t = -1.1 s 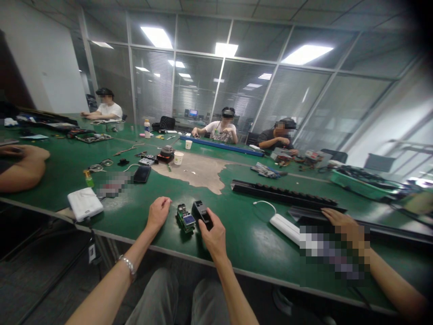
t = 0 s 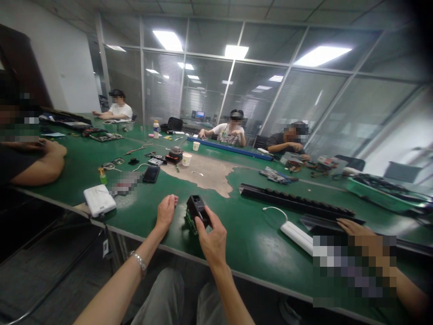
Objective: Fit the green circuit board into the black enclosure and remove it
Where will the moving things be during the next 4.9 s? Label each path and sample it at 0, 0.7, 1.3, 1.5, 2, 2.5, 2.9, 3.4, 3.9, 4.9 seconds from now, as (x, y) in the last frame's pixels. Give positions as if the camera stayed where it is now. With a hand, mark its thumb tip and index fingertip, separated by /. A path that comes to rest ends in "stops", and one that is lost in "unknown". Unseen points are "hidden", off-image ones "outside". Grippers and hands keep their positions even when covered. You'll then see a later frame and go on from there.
black plastic enclosure: (198, 211) (190, 221) (191, 218) (196, 210) (216, 214) (214, 218) (214, 217) (197, 211) (193, 219) (204, 206)
left hand: (173, 196)/(178, 199) (174, 197)/(178, 200) (180, 202)/(182, 203) stops
right hand: (200, 217)/(205, 206) (191, 226)/(196, 211) (193, 223)/(196, 210) (198, 216)/(202, 203) (216, 219)/(221, 209) (213, 224)/(221, 210) (216, 223)/(220, 211) (199, 217)/(202, 204) (195, 227)/(198, 213) (205, 210)/(209, 201)

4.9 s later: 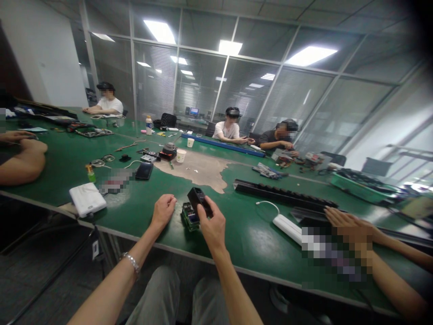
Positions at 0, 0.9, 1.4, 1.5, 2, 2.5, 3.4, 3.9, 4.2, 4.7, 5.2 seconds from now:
black plastic enclosure: (200, 202) (204, 210) (204, 205) (201, 203) (188, 217) (184, 217) (204, 212) (204, 208) (190, 209) (187, 219) (186, 217)
right hand: (201, 207)/(205, 197) (206, 214)/(213, 202) (207, 209)/(211, 200) (203, 209)/(207, 199) (188, 222)/(192, 208) (187, 222)/(189, 207) (206, 214)/(212, 203) (207, 211)/(209, 202) (194, 213)/(196, 201) (189, 226)/(193, 208) (190, 225)/(190, 208)

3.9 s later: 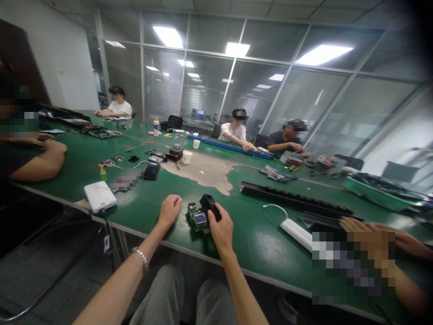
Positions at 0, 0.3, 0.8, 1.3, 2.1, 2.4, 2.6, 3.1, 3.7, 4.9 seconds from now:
black plastic enclosure: (210, 209) (197, 209) (193, 218) (193, 217) (210, 212) (209, 211) (209, 211) (207, 206) (197, 214) (209, 203)
right hand: (213, 211)/(215, 203) (200, 212)/(202, 201) (196, 225)/(199, 208) (197, 224)/(196, 208) (212, 216)/(214, 205) (211, 217)/(215, 204) (212, 218)/(215, 206) (209, 212)/(212, 201) (198, 222)/(201, 206) (212, 207)/(212, 197)

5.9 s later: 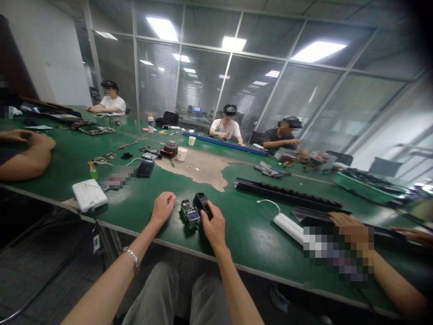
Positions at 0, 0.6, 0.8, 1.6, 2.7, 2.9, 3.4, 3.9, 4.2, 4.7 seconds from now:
black plastic enclosure: (202, 207) (189, 209) (188, 210) (190, 209) (201, 206) (203, 205) (192, 207) (188, 215) (187, 214) (190, 209)
right hand: (205, 211)/(207, 201) (191, 214)/(193, 202) (190, 218)/(193, 204) (192, 212)/(195, 200) (205, 213)/(208, 201) (207, 210)/(210, 201) (195, 212)/(198, 200) (190, 223)/(195, 207) (190, 218)/(196, 203) (193, 211)/(195, 200)

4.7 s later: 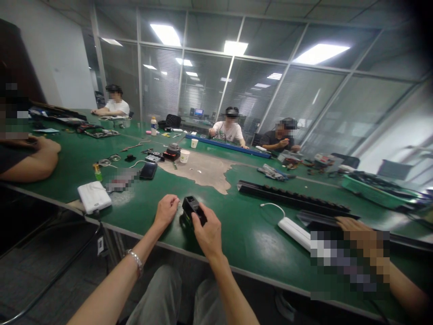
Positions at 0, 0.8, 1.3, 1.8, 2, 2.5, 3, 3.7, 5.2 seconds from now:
black plastic enclosure: (194, 211) (206, 208) (207, 209) (208, 203) (199, 208) (194, 217) (192, 216) (205, 206) (196, 211)
right hand: (197, 214)/(199, 203) (210, 212)/(213, 202) (210, 215)/(213, 204) (214, 209)/(218, 199) (203, 213)/(205, 201) (196, 224)/(201, 208) (195, 221)/(197, 209) (209, 211)/(211, 202) (200, 219)/(201, 205)

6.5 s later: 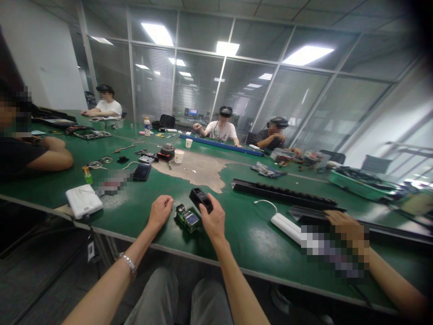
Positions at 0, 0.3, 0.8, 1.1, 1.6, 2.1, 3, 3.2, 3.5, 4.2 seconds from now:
black plastic enclosure: (200, 200) (199, 205) (199, 206) (198, 206) (204, 202) (186, 210) (191, 203) (199, 198) (198, 204) (200, 204)
right hand: (204, 205)/(209, 193) (204, 210)/(207, 199) (203, 212)/(208, 199) (203, 210)/(205, 201) (211, 206)/(212, 198) (192, 217)/(192, 205) (195, 208)/(198, 198) (202, 203)/(205, 193) (202, 209)/(204, 198) (204, 208)/(207, 199)

